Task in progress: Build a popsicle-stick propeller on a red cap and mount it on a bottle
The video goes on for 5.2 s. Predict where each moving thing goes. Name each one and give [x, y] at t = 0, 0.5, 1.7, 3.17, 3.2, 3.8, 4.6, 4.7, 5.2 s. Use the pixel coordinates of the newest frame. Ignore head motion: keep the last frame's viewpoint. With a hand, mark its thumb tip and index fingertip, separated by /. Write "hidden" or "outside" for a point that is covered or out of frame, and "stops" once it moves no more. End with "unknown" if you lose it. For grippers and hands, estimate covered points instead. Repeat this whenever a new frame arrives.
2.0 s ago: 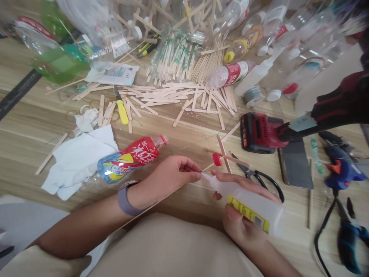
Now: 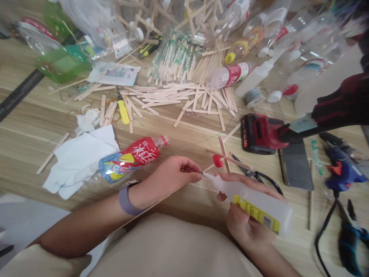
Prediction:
white glue bottle with yellow label: [254, 204] [248, 201] [254, 202] [258, 205] [258, 205] [252, 204] [280, 203] [280, 199] [304, 174]
wooden skewer with red cap and popsicle-stick propeller: [206, 169] [206, 169] [206, 167] [206, 168] [206, 167] [205, 168] [205, 165] [205, 164] [201, 160]
left hand: [204, 177]/[201, 174] [204, 177]/[201, 175] [209, 174]/[202, 171] [206, 172]/[202, 173] [206, 172]/[202, 173] [209, 173]/[201, 173] [207, 169]/[200, 171] [207, 169]/[200, 170] [205, 165]/[196, 169]
right hand: [231, 205]/[240, 185] [226, 201]/[238, 184] [238, 210]/[249, 185] [237, 210]/[249, 184] [237, 211]/[248, 184] [234, 209]/[247, 186] [273, 210]/[270, 186] [286, 208]/[267, 184] [301, 183]/[287, 154]

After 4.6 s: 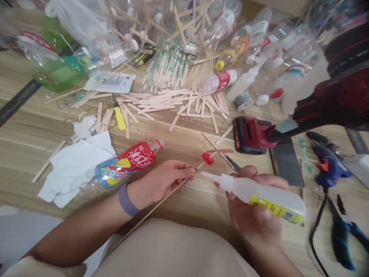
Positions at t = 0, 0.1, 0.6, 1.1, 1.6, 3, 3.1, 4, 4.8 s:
white glue bottle with yellow label: [262, 197] [263, 194] [290, 171] [243, 143] [242, 138] [238, 141] stops
wooden skewer with red cap and popsicle-stick propeller: [199, 166] [199, 166] [195, 162] [192, 152] [192, 154] [193, 161] [193, 161] [197, 160] [197, 160]
left hand: [201, 171]/[195, 173] [201, 170]/[195, 172] [199, 166]/[191, 171] [195, 159]/[186, 163] [195, 159]/[188, 165] [199, 163]/[190, 170] stops
right hand: [260, 205]/[257, 183] [270, 202]/[254, 181] [283, 179]/[271, 153] [224, 148]/[237, 142] [225, 142]/[237, 137] [197, 160]/[195, 159] stops

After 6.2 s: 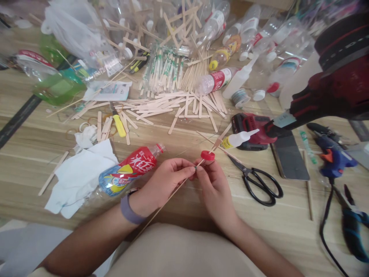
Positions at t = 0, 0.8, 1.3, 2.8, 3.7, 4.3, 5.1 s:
wooden skewer with red cap and popsicle-stick propeller: [198, 165] [197, 165] [197, 165] [197, 164] [199, 164] [203, 165] [231, 156]
left hand: [199, 169]/[198, 173] [197, 166]/[188, 178] [198, 165]/[191, 176] [197, 165]/[191, 173] [197, 165]/[190, 173] [192, 158]/[189, 165] [183, 155]/[187, 154]
right hand: [198, 166]/[196, 165] [195, 167]/[192, 165] [197, 168]/[193, 164] [195, 166]/[194, 163] [195, 168]/[196, 167] [197, 168]/[199, 168] [220, 159]/[223, 157]

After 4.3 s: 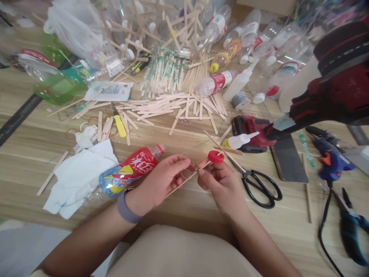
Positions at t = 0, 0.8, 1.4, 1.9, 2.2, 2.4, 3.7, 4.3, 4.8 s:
wooden skewer with red cap and popsicle-stick propeller: [203, 167] [230, 158] [262, 154] [320, 148] [231, 176] [215, 174] [208, 171] stops
thin pale string: hidden [198, 169] [209, 159] [203, 156] [205, 174] [199, 209] [196, 202] stops
left hand: [192, 160]/[189, 167] [184, 157]/[188, 155] [179, 153]/[180, 142] [184, 157]/[187, 156] [193, 161]/[193, 179] [200, 175]/[199, 201] [203, 182]/[197, 194] stops
right hand: [197, 170]/[199, 169] [220, 161]/[223, 159] unknown

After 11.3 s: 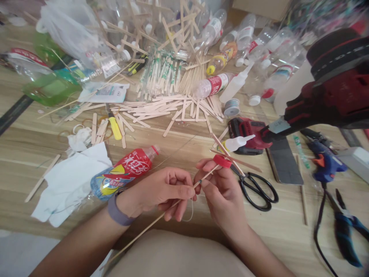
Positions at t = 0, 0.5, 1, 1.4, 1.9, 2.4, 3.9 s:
left hand: [199, 190]/[190, 199] [199, 190]/[189, 199] [200, 191]/[189, 199] [199, 190]/[189, 199] [198, 189]/[189, 196] [198, 184]/[189, 193] [196, 182]/[191, 194]
right hand: [202, 178]/[206, 172] [201, 179]/[205, 171] [201, 179]/[205, 172] [201, 179]/[205, 171] [201, 176]/[204, 170] [201, 174]/[202, 166] [200, 176]/[204, 165]

